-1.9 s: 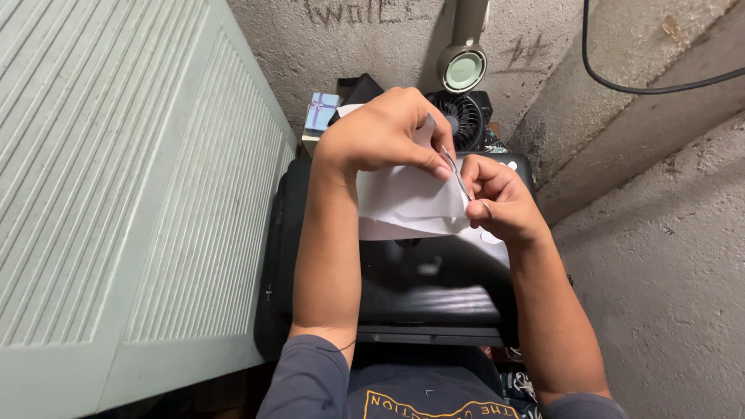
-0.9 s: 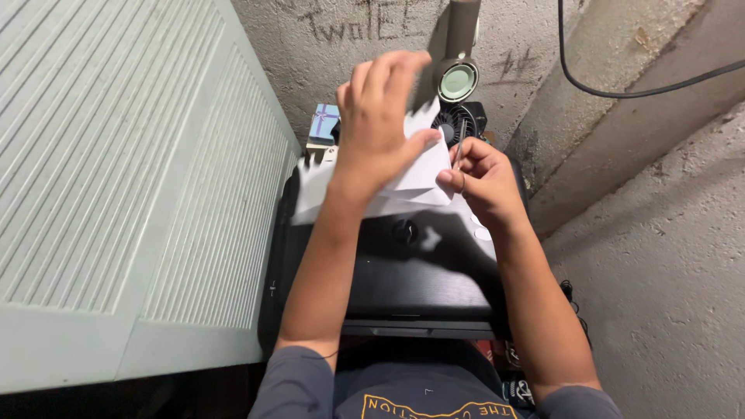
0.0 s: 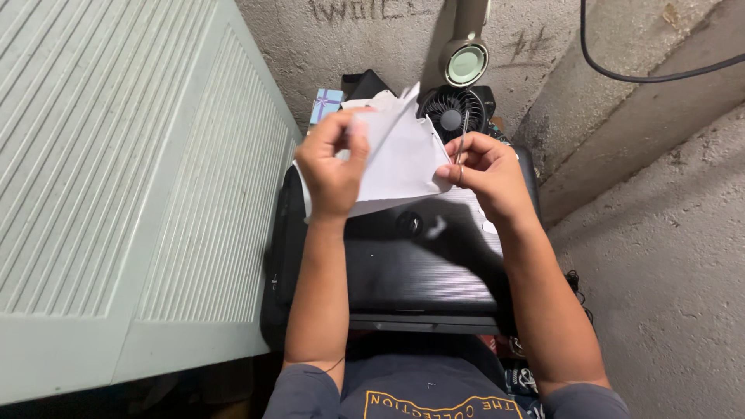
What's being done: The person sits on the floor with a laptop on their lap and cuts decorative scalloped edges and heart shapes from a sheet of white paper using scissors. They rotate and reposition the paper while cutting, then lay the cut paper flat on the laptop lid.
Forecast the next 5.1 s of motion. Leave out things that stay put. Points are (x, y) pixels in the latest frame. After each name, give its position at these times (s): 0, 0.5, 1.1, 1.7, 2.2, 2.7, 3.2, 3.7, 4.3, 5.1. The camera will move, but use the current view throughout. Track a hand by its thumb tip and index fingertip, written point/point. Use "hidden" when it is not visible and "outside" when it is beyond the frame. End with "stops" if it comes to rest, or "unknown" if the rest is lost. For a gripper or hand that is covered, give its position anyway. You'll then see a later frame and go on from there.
white paper sheet with scalloped edge: (390, 157) (376, 164) (326, 217) stops
small metal scissors: (460, 149) (465, 142) (452, 152) (429, 156) (421, 159) (425, 186) (423, 194) hidden hidden (421, 193)
smartphone: (498, 136) (498, 136) (498, 136) (498, 136) (498, 136) (509, 139) (559, 117) (465, 147) (484, 139) (547, 122)
left hand: (362, 127)/(366, 121) (329, 109)/(329, 111) (420, 212)/(396, 122) (432, 155)/(440, 130) (428, 168)/(408, 175) (427, 193)/(419, 193) (422, 203)/(412, 185) (449, 177)/(434, 122) (436, 166)/(432, 121) (423, 151)/(423, 125)
right hand: (443, 171)/(449, 154) (448, 163)/(453, 150) (445, 170)/(455, 149) (439, 183)/(441, 155) (514, 153)/(515, 130) (494, 148)/(509, 125) (596, 125)/(552, 115) (532, 157)/(463, 157) (552, 147)/(472, 149) (549, 113)/(537, 112)

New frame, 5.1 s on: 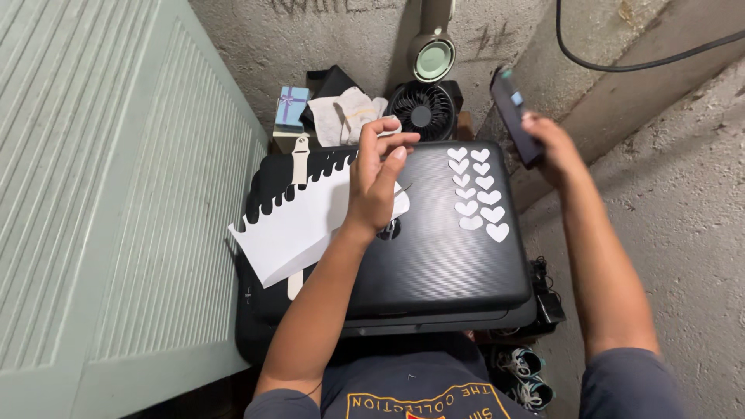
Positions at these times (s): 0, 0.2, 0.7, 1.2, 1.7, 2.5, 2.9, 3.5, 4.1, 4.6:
white paper sheet with scalloped edge: (305, 223) (305, 223) (305, 223) (305, 223) (305, 223) (305, 223) (305, 223) (301, 228) (307, 193) (335, 153)
small metal scissors: (399, 196) (399, 196) (399, 196) (400, 193) (398, 195) (385, 180) (406, 164) (445, 148) (435, 151) (456, 135)
smartphone: (516, 116) (487, 121) (473, 132) (466, 131) hidden hidden hidden hidden hidden hidden
left hand: (400, 152)/(398, 124) (397, 150)/(394, 126) (397, 147)/(393, 126) (401, 205)/(387, 191) (389, 196)/(386, 190) (394, 169)/(388, 165) (405, 156)/(403, 154) (393, 216)/(372, 152) (364, 140)/(361, 126) (392, 153)/(406, 135)
right hand: (518, 108)/(506, 107) (486, 128)/(485, 111) (478, 134)/(480, 135) (463, 145)/(467, 131) (464, 143)/(457, 135) (420, 169)/(416, 158) (433, 165)/(410, 170) (437, 149)/(441, 142) (430, 155)/(424, 146) (449, 139)/(434, 136)

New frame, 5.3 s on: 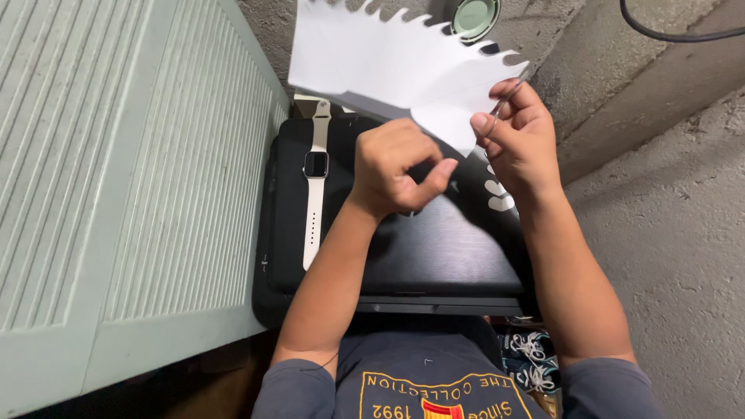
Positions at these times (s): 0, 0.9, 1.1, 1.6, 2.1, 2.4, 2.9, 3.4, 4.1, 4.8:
white paper sheet with scalloped edge: (402, 72) (350, 55) (342, 52) (372, 62) (394, 66) (396, 79) (400, 96) (396, 91) (426, 123) (384, 62)
small metal scissors: (503, 100) (484, 111) (463, 123) (494, 132) (484, 151) (482, 161) (494, 166) (487, 158) (508, 155) (482, 170)
left hand: (451, 161)/(432, 163) (417, 107)/(394, 64) (417, 106)/(397, 66) (429, 127)/(413, 87) (446, 144)/(451, 97) (448, 145)/(456, 118) (454, 151)/(460, 131) (453, 139)/(454, 129) (419, 121)/(430, 90) (420, 115)/(416, 85)
right hand: (480, 119)/(495, 94) (472, 130)/(457, 111) (453, 149)/(439, 132) (460, 130)/(478, 103) (455, 127)/(471, 124) (479, 126)/(483, 141) (484, 128)/(489, 147) (457, 129)/(469, 129) (503, 115)/(503, 132) (448, 148)/(477, 142)

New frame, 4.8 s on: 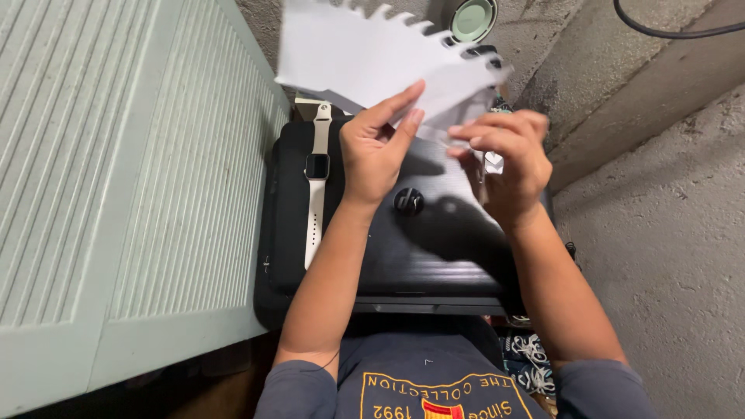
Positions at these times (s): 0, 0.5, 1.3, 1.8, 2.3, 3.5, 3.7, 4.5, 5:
small metal scissors: (482, 169) (449, 139) (445, 142) (442, 141) (445, 143) (448, 146) (450, 144) (461, 135) (463, 143)
left hand: (420, 116)/(416, 86) (413, 109)/(404, 76) (430, 119)/(428, 82) (427, 120)/(423, 83) (432, 120)/(428, 82) (428, 121)/(421, 81) (419, 118)/(410, 78) (437, 125)/(433, 85) (428, 130)/(437, 98)
right hand: (447, 147)/(476, 141) (439, 165)/(428, 153) (440, 165)/(424, 143) (434, 167)/(423, 148) (437, 169)/(426, 153) (445, 171)/(433, 163) (438, 178)/(445, 169) (453, 164)/(454, 164) (462, 174)/(464, 175)

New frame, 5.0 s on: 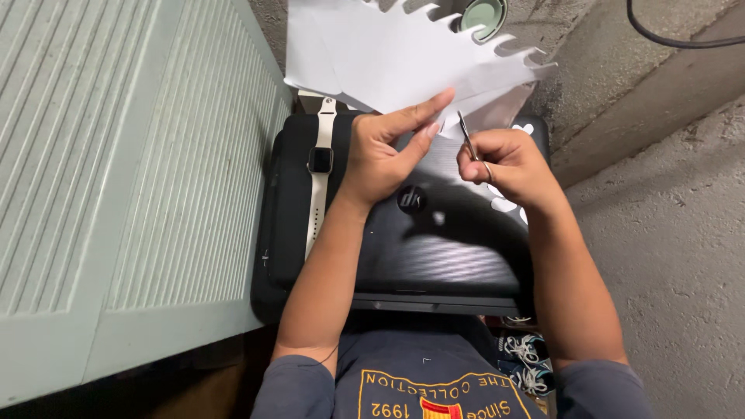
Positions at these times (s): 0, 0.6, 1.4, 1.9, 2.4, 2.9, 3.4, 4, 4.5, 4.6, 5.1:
white paper sheet with scalloped edge: (407, 61) (413, 70) (441, 99) (390, 133) (385, 141) (386, 142) (372, 114) (394, 73) (397, 79) (398, 82) (382, 77)
small metal scissors: (469, 142) (469, 158) (468, 189) (486, 206) (486, 207) (483, 206) (460, 186) (508, 119) (520, 117) (520, 117) (521, 111)
left hand: (435, 128)/(446, 95) (427, 146)/(448, 118) (404, 181)/(442, 158) (391, 165)/(415, 135) (365, 135)/(373, 98) (366, 129)/(369, 92) (396, 151)/(409, 117) (442, 124)/(446, 81) (454, 132)/(464, 95) (454, 136)/(462, 95) (435, 125)/(450, 105)
right hand: (467, 173)/(469, 174) (477, 196)/(471, 188) (484, 215)/(463, 186) (482, 225)/(464, 209) (473, 219)/(463, 210) (474, 214)/(465, 210) (478, 203)/(463, 197) (463, 142)/(473, 122) (473, 132)/(487, 108) (472, 132)/(487, 110) (479, 130)/(490, 110)

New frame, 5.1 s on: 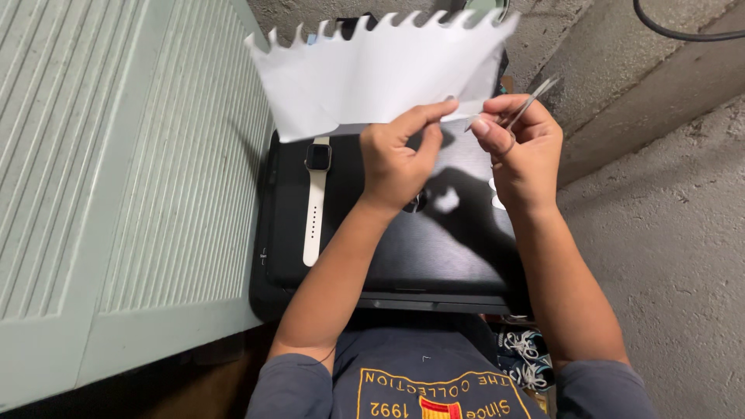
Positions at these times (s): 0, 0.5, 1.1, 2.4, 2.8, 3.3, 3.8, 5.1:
white paper sheet with scalloped edge: (382, 72) (418, 72) (412, 72) (411, 80) (401, 71) (406, 71) (408, 69) (415, 72)
left hand: (436, 121)/(452, 100) (466, 133)/(464, 122) (465, 132)/(463, 123) (458, 125)/(451, 123) (465, 135)/(461, 118) (466, 132)/(463, 123) (459, 131)/(455, 129) (459, 132)/(456, 133)

